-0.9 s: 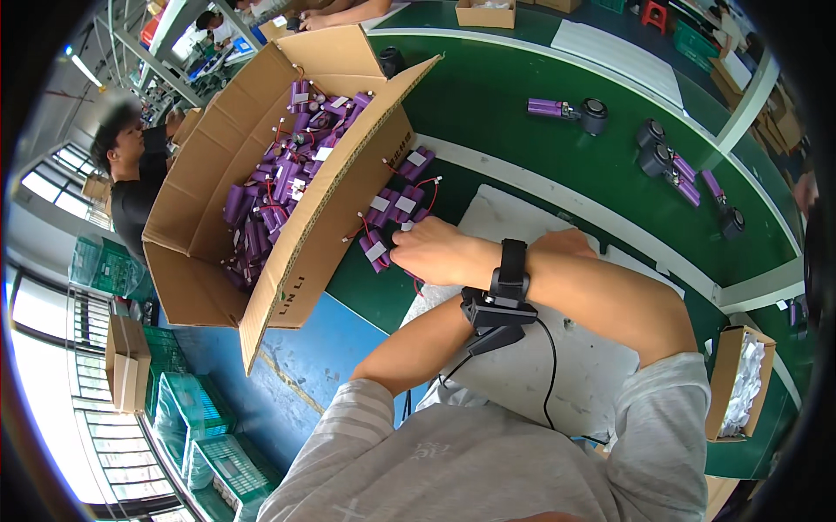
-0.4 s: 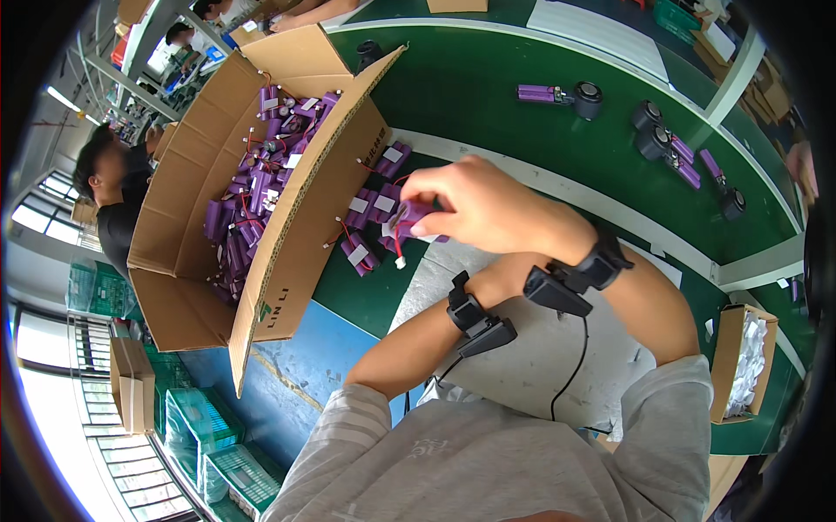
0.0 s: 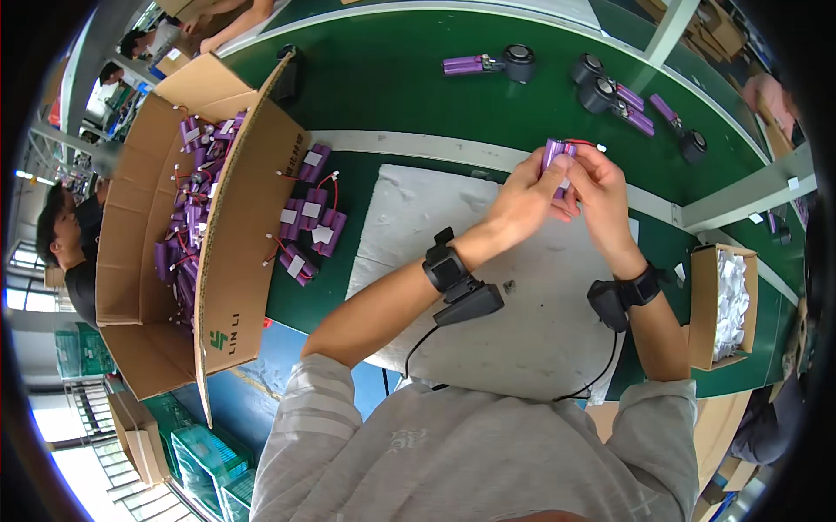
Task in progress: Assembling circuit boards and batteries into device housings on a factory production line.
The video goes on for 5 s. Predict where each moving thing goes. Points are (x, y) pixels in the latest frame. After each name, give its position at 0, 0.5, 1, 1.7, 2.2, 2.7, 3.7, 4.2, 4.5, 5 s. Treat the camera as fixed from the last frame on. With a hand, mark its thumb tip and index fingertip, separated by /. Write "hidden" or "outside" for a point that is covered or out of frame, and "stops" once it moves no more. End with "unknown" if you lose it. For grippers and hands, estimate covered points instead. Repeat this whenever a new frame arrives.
purple battery pack with red wire: (558, 166) (551, 166) (561, 174) (570, 183) (565, 176) (564, 176) (568, 176) (560, 171) (565, 174) (558, 169)
left hand: (565, 156)/(575, 155) (541, 153)/(558, 154) unknown
right hand: (564, 161)/(555, 152) (556, 188)/(559, 209) (552, 194)/(550, 216) (559, 199)/(553, 215) (557, 196)/(551, 216) (559, 197)/(552, 220) (562, 196)/(551, 210) (561, 203)/(554, 217) (559, 195)/(549, 211) (560, 201)/(551, 207)

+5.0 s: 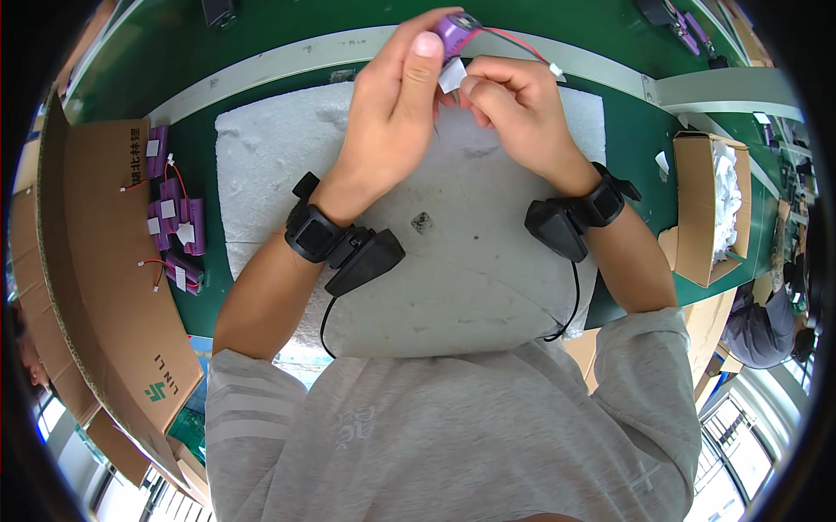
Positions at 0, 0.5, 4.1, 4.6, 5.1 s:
purple battery pack with red wire: (452, 37) (406, 17) (500, 181) stops
small white adhesive backing paper: (452, 74) (765, 108) hidden hidden hidden
left hand: (442, 39)/(452, 13) (398, 12)/outside outside outside outside
right hand: (469, 81)/(457, 93) (750, 106)/(736, 89) (503, 149)/(499, 154) stops

